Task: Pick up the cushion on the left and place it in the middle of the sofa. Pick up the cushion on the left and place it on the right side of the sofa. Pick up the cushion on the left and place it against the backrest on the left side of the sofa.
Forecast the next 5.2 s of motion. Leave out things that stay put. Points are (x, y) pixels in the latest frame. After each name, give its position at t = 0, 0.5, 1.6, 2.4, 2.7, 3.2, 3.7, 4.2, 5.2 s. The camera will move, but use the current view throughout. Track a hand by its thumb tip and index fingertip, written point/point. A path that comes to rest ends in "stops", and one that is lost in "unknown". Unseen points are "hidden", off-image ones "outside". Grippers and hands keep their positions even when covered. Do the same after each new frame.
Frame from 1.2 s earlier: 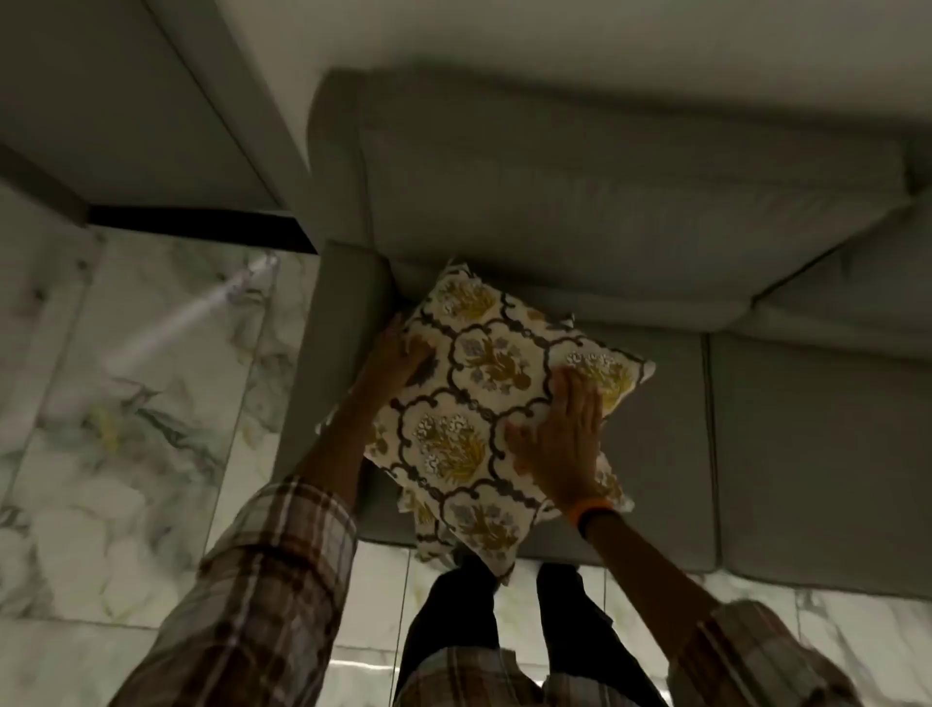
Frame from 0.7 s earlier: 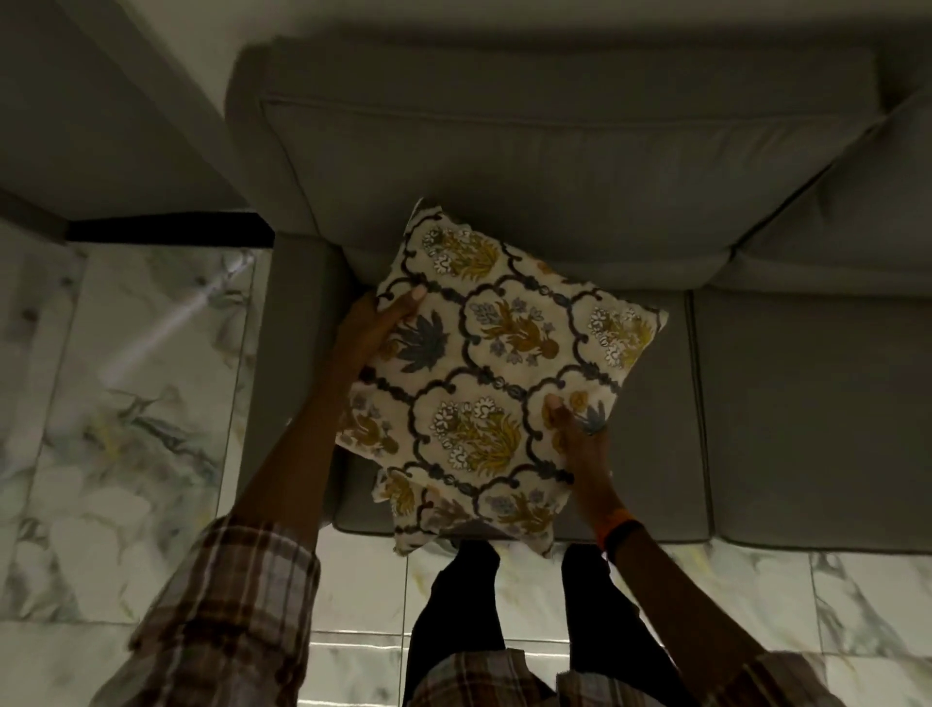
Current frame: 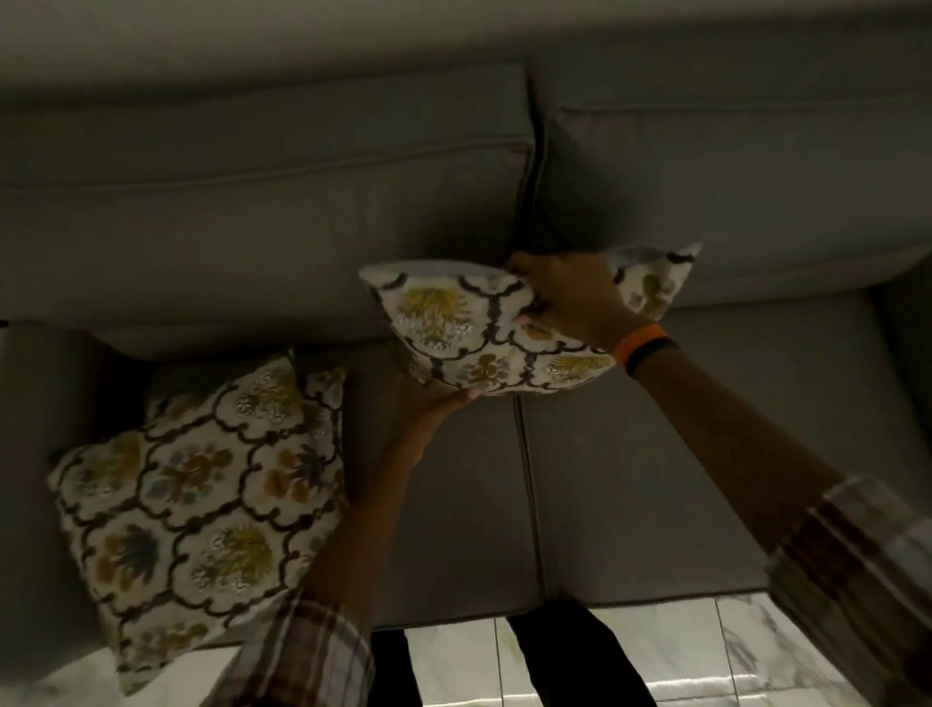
floral patterned cushion: (513, 327) (536, 323) (495, 338) stops
floral patterned cushion: (197, 510) (197, 510) (189, 512) (476, 456) (690, 395) outside (924, 284) (930, 294) hidden
floral patterned cushion: (323, 408) (323, 408) (323, 408) (323, 408) (323, 408) hidden hidden hidden (323, 477)
left hand: (484, 388)/(439, 370) (502, 352)/(437, 318) (97, 501)/(79, 522) (428, 518)/(382, 480) (658, 465)/(600, 435) (897, 334)/(874, 288) (868, 340)/(867, 297) (874, 339)/(838, 292) (206, 494)/(168, 457)
right hand: (512, 309)/(507, 264) (589, 359)/(621, 310) (217, 494)/(235, 465) (546, 480)/(557, 439) (757, 401)/(762, 358) outside outside outside (282, 467)/(339, 435)

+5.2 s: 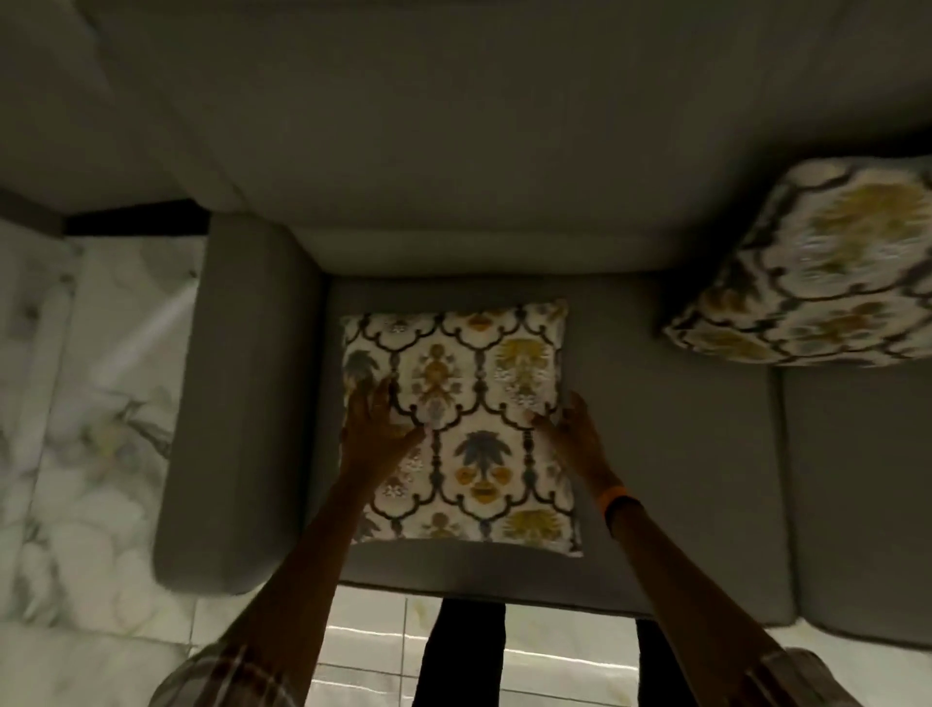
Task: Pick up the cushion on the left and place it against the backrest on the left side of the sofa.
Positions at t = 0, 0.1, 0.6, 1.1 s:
floral patterned cushion: (459, 426) (462, 429) (426, 291) (410, 283)
left hand: (432, 431)/(379, 382) (412, 405)/(356, 388) (354, 332)/(300, 296) (351, 325)/(293, 294)
right hand: (522, 412)/(571, 384) (494, 411)/(549, 373) (451, 353)/(481, 296) (417, 313)/(473, 274)

